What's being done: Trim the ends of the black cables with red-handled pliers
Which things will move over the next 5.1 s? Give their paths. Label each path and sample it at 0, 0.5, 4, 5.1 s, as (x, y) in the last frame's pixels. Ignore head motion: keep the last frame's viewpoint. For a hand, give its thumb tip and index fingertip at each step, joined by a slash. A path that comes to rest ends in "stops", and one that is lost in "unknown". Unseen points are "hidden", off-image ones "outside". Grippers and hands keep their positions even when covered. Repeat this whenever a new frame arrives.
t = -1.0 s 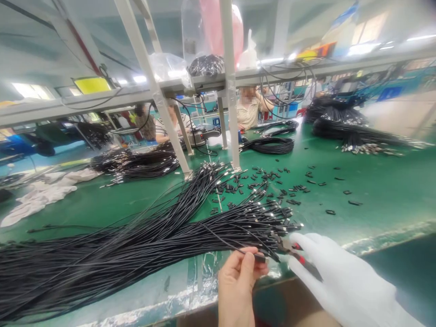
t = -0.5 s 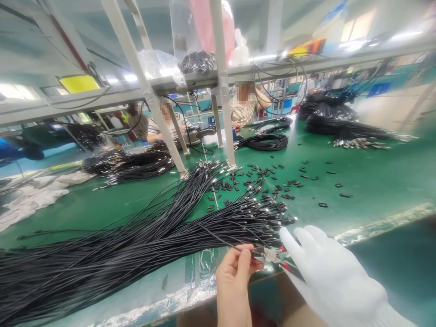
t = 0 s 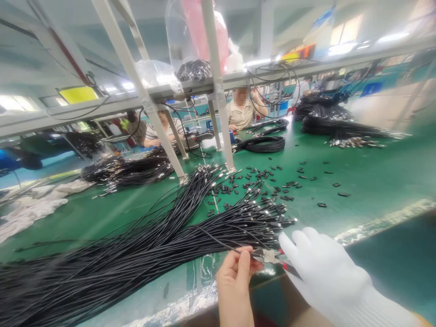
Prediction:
red-handled pliers: (280, 259) (278, 255) hidden (264, 250)
single black cable: (228, 247) (228, 244) (214, 233) (213, 234)
left hand: (250, 248)/(252, 251) (253, 248)/(249, 246) (227, 244)/(231, 243) (230, 239)/(234, 246)
right hand: (286, 262)/(284, 244) (284, 254)/(292, 257) unknown

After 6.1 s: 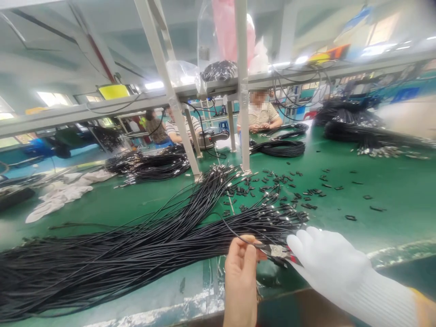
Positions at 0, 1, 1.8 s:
red-handled pliers: (287, 254) (274, 246) (279, 255)
single black cable: (235, 233) (226, 244) (225, 250)
left hand: (255, 241)/(255, 241) (246, 242)/(249, 234) (250, 247)/(252, 242)
right hand: (295, 250)/(301, 256) (285, 240)/(291, 247) (292, 246)/(294, 255)

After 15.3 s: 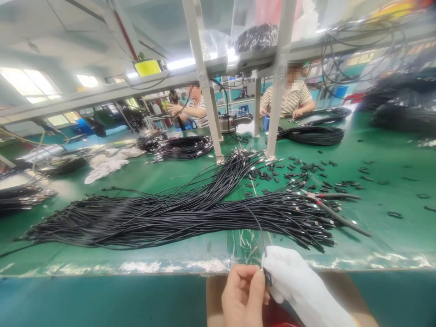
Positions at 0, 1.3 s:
single black cable: (261, 233) (237, 244)
right hand: (256, 257)/(270, 276) (270, 252)/(279, 283)

